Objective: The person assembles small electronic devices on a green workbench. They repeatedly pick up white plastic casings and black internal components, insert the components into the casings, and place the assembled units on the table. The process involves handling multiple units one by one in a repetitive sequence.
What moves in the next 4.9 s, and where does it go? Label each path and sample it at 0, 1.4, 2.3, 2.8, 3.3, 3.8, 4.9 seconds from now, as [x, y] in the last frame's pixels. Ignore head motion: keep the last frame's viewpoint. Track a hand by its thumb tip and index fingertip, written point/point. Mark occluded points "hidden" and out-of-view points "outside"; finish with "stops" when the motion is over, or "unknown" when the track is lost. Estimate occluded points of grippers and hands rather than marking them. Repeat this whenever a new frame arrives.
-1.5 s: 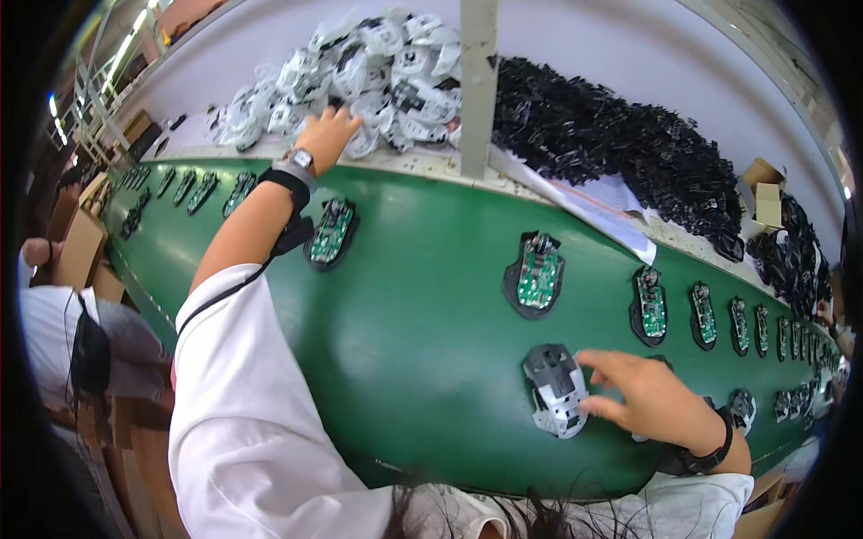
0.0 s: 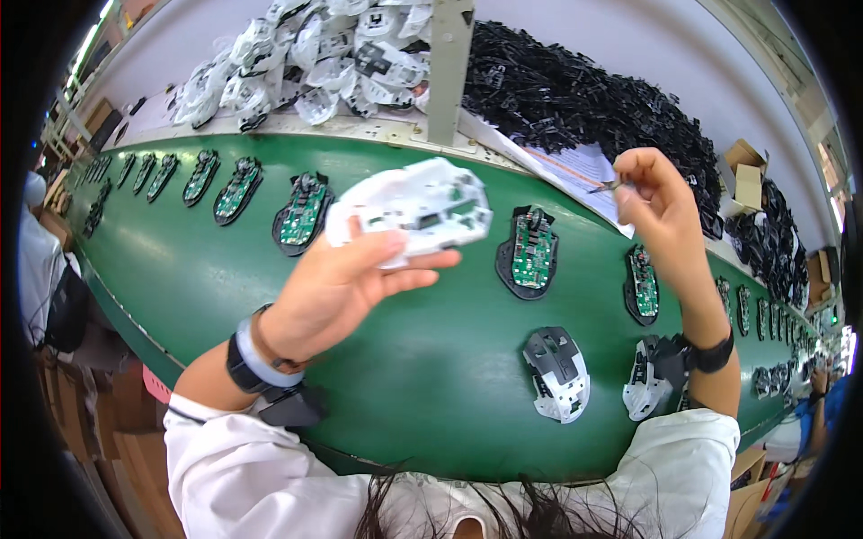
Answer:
white and black mouse casing: [409, 212] [436, 255] [444, 262] [432, 259] [430, 256] [432, 249] [425, 232]
black plastic insert: [610, 185] [449, 254] [457, 252] [418, 258] [430, 260] [440, 262] hidden
left hand: [401, 232]/[421, 196] [434, 281]/[443, 213] [440, 290]/[449, 216] [434, 275]/[443, 220] [428, 271]/[441, 228] [396, 237]/[449, 213] [410, 264]/[429, 216]
right hand: [621, 192]/[616, 169] [471, 273]/[470, 208] [472, 274]/[468, 209] [460, 279]/[428, 258] [443, 303]/[422, 274] [576, 139]/[573, 124] [548, 157]/[542, 145]

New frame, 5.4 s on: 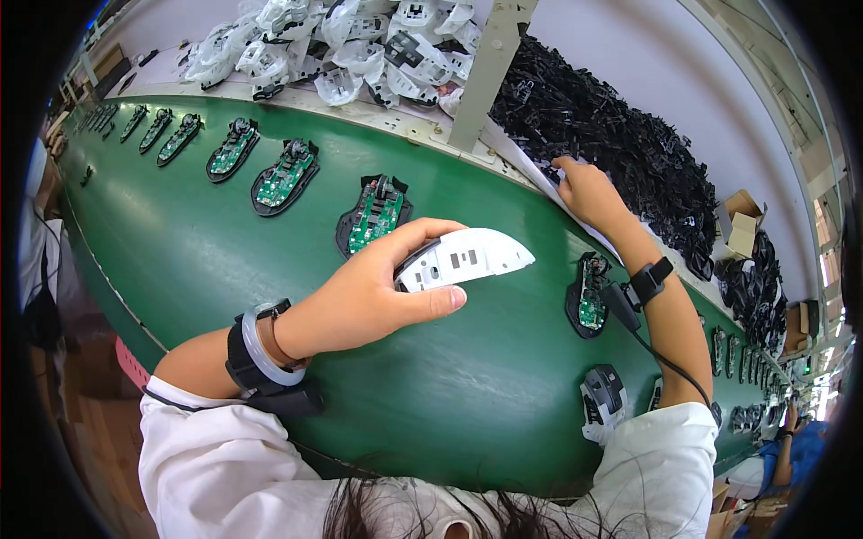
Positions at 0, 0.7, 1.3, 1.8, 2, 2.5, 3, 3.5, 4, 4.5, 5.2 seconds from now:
white and black mouse casing: [465, 260] [464, 274] [440, 249] [428, 250] [425, 251] [421, 236] [474, 333] [562, 397] [567, 391] [613, 395] [613, 395]
white and black mouse casing: hidden hidden hidden hidden hidden hidden [303, 59] [351, 66] [351, 67] [421, 47] [546, 375]
black side button piece: [560, 172] [540, 168] [478, 265] [459, 262] [448, 268] [445, 250] hidden hidden hidden hidden hidden
left hand: [461, 300]/[464, 238] [465, 309]/[466, 248] [455, 292]/[448, 213] [452, 292]/[449, 215] [447, 290]/[445, 220] [441, 277]/[434, 190] [456, 386]/[500, 250] [344, 93]/[363, 68] [309, 76]/[324, 57] [325, 81]/[353, 46] [497, 366]/[516, 323]
right hand: [561, 186]/[560, 171] [542, 177]/[537, 166] [485, 274]/[483, 251] [489, 270]/[445, 237] [484, 272]/[444, 254] [457, 263]/[456, 193] [503, 371]/[495, 282] [576, 413]/[585, 355] [574, 384]/[573, 337] [605, 355]/[622, 275] [645, 169]/[654, 150]

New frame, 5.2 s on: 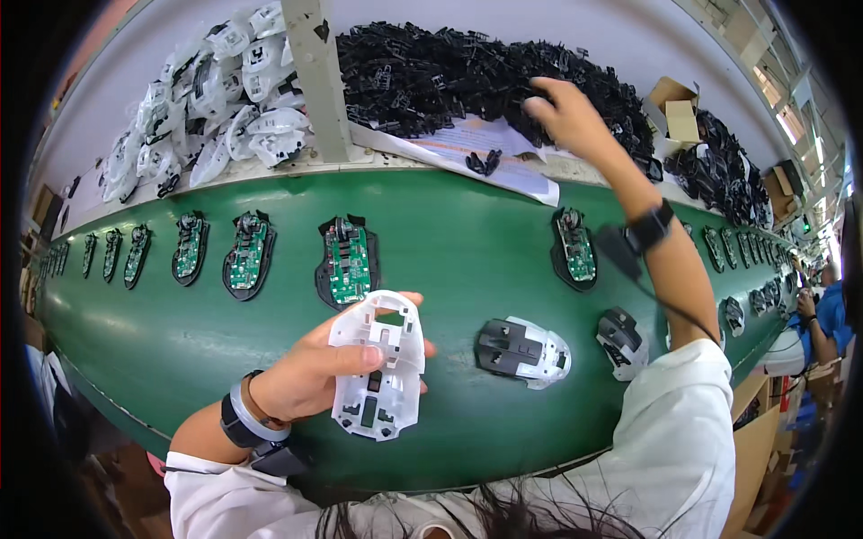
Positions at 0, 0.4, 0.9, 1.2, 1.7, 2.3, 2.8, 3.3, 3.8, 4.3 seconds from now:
white and black mouse casing: [378, 364] [353, 348] [310, 401] [302, 435] [351, 394] [301, 314] [212, 321] [222, 321] [247, 323] [281, 337]
black plastic insert: hidden hidden hidden hidden [544, 147] [456, 225] [373, 301] [351, 303] [329, 321] [348, 331]
left hand: [388, 356]/[418, 307] [354, 344]/[386, 289] [284, 404]/[320, 327] [278, 469]/[319, 332] [341, 436]/[361, 323] [391, 362]/[355, 258] [387, 364]/[333, 238] [372, 354]/[331, 249] [355, 329]/[357, 274] [340, 342]/[358, 288]
right hand: [527, 101]/[534, 78] [540, 130]/[537, 114] [578, 160]/[579, 142] [573, 145]/[571, 137] [551, 156]/[543, 137] [462, 220]/[441, 192] [405, 296]/[373, 271] [397, 305]/[351, 279] [370, 339]/[333, 333] [440, 218]/[422, 192]

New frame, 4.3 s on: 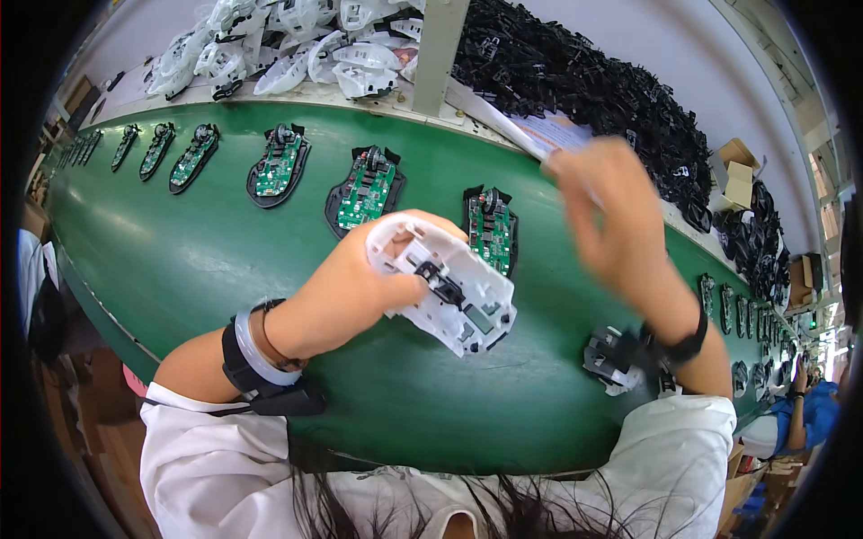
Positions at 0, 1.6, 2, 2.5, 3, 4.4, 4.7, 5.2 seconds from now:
white and black mouse casing: [442, 283] [425, 231] [420, 232] [406, 216] [428, 249] [535, 443] stops
white and black mouse casing: [364, 75] [364, 75] [364, 75] [364, 75] [364, 75] [335, 44] [407, 247] [335, 229]
black side button piece: hidden [469, 258] [459, 250] [449, 237] [435, 280] hidden hidden hidden
black plastic insert: hidden hidden hidden hidden hidden [646, 205] [487, 246] [440, 221]
left hand: [433, 293]/[463, 244] [450, 284]/[447, 184] [444, 286]/[445, 196] [434, 262]/[401, 141] [422, 296]/[431, 191] [302, 73]/[310, 51] [332, 269]/[359, 257] [330, 254]/[365, 159]
right hand: [563, 205]/[557, 176] [490, 273]/[496, 242] [480, 253]/[491, 197] [452, 256]/[453, 183] [429, 302]/[454, 173] [647, 195]/[651, 187] [511, 256]/[501, 216] [458, 250]/[467, 202]

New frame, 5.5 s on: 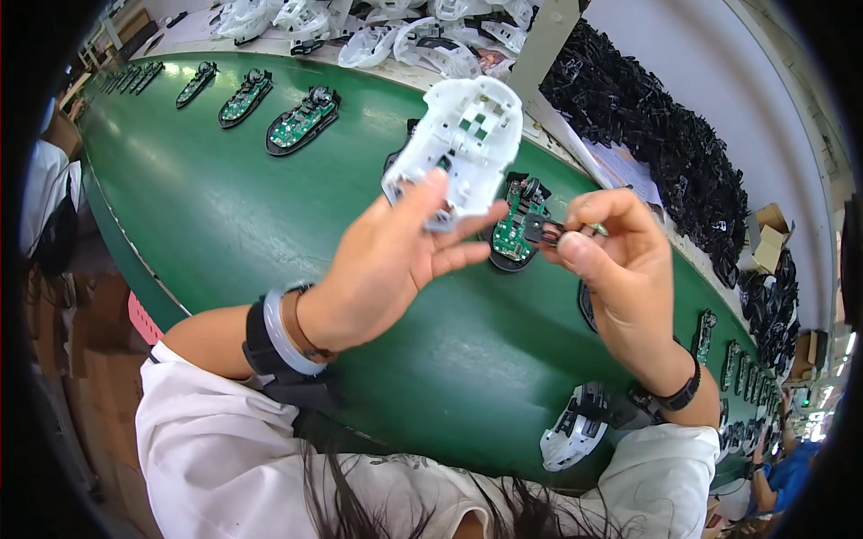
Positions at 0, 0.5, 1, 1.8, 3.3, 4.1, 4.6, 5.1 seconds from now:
white and black mouse casing: [456, 151] [508, 251] [504, 251] [474, 250] [463, 255] [478, 285] [447, 242] [480, 244]
black plastic insert: [553, 232] [515, 221] [520, 252] [483, 249] hidden [476, 290] hidden hidden
left hand: [453, 186]/[470, 161] [503, 313]/[486, 180] [503, 329]/[519, 181] [464, 260]/[488, 201] [475, 262]/[498, 226] [460, 280]/[487, 236] [454, 292]/[494, 224] [458, 255]/[486, 225]
right hand: [569, 245]/[579, 213] [538, 240]/[546, 222] [539, 263]/[548, 233] [513, 291]/[523, 239] [480, 305]/[456, 265] [606, 106]/[582, 70] [637, 181]/[632, 159] [629, 191]/[628, 174]

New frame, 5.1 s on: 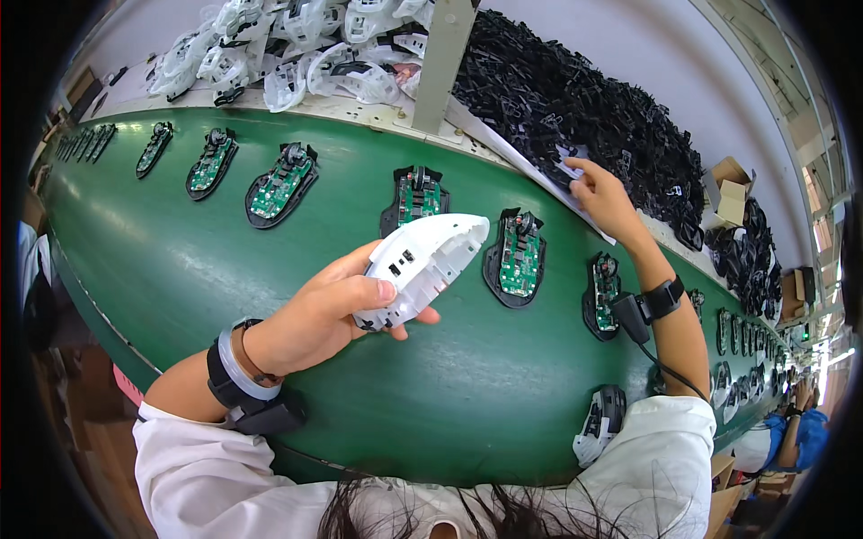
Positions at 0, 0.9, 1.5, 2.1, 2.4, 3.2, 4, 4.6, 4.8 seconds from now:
white and black mouse casing: [421, 271] [421, 287] [382, 253] [374, 247] [375, 243] [508, 411] [514, 430] stops
white and black mouse casing: hidden hidden hidden hidden hidden [309, 79] [265, 107] [375, 282] [403, 272]
black side button piece: hidden [574, 176] [408, 276] [406, 259] [399, 252] hidden hidden hidden hidden
black plastic insert: hidden hidden hidden hidden hidden hidden [620, 172] [607, 206] [574, 260]
left hand: [396, 286]/[427, 252] [413, 330]/[428, 246] [407, 307]/[395, 200] [395, 302]/[396, 213] [380, 280]/[380, 179] [300, 101]/[298, 77] [218, 148]/[243, 113] [316, 343]/[335, 280] [374, 349]/[383, 275]
right hand: [572, 188]/[569, 172] [576, 171]/[578, 160] [435, 282]/[436, 259] [431, 270]/[424, 241] [416, 276]/[418, 194] [518, 447]/[522, 369] [621, 190]/[619, 172] [608, 214]/[599, 201] [575, 271]/[567, 258]

